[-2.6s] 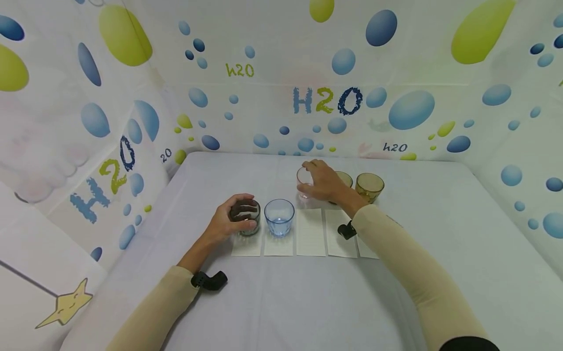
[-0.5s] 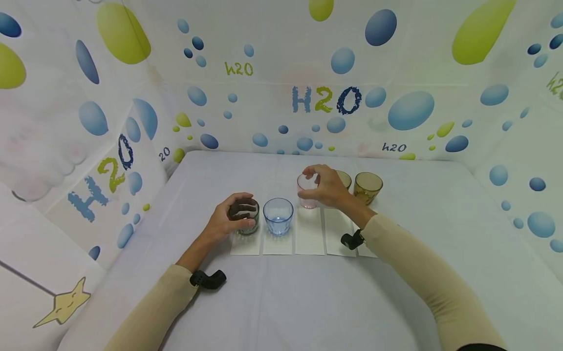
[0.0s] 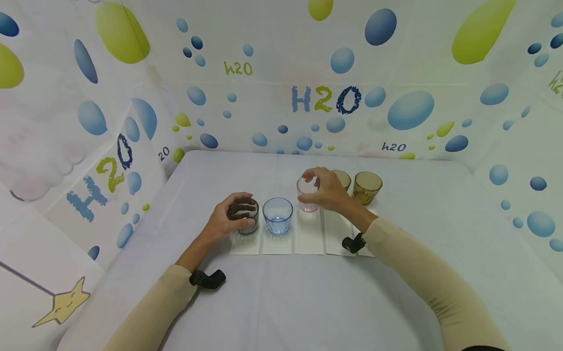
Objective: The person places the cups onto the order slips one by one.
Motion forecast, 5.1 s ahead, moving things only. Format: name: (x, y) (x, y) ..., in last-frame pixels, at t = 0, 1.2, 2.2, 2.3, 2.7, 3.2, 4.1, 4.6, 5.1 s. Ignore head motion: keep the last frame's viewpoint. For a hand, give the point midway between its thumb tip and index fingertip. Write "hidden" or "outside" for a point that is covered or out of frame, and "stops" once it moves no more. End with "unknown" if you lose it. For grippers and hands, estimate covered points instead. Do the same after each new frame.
pink glass cup: (309, 193) (309, 205) (309, 212) stops
right hand: (290, 188) (290, 202) (291, 210) (291, 210) (290, 211) (290, 212) (288, 212) (288, 206) (293, 196)

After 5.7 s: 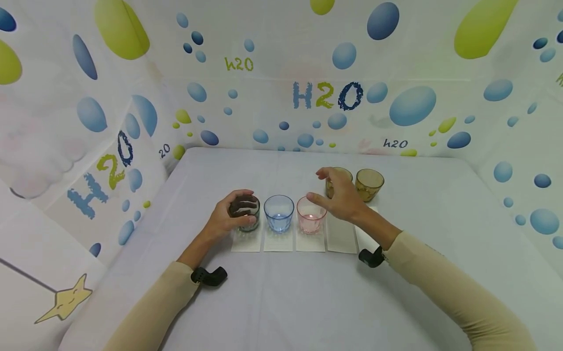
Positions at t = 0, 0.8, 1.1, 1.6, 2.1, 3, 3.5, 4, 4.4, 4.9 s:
right hand: (301, 184) (306, 177) (308, 175) (311, 169) (312, 171) (314, 176) unknown

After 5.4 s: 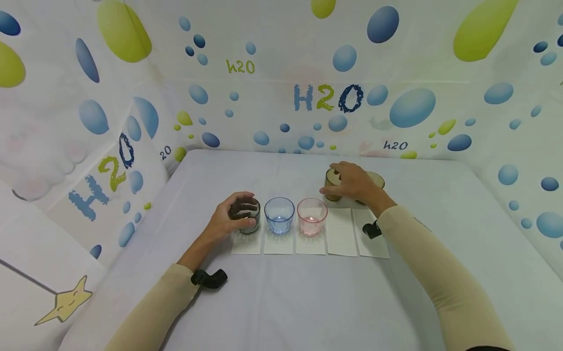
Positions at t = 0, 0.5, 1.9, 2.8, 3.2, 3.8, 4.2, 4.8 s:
amber glass cup: (337, 184) (337, 184) (339, 189) (340, 199) (341, 204) (342, 210) (341, 214) (343, 216)
right hand: (316, 179) (316, 179) (319, 182) (320, 194) (322, 199) (322, 206) (322, 209) (322, 212)

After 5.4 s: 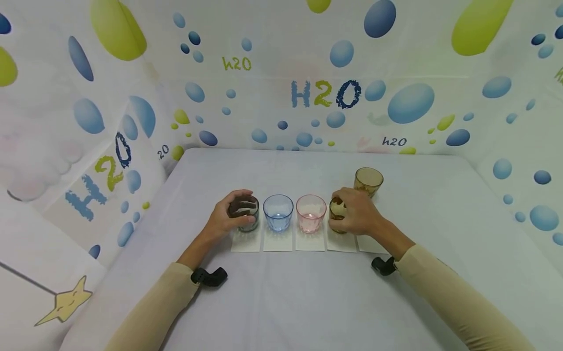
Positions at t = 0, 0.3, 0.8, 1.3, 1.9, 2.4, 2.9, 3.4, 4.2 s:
right hand: (322, 211) (320, 212) (319, 213) (320, 205) (329, 190) (339, 177) (345, 170) (347, 168) (350, 163)

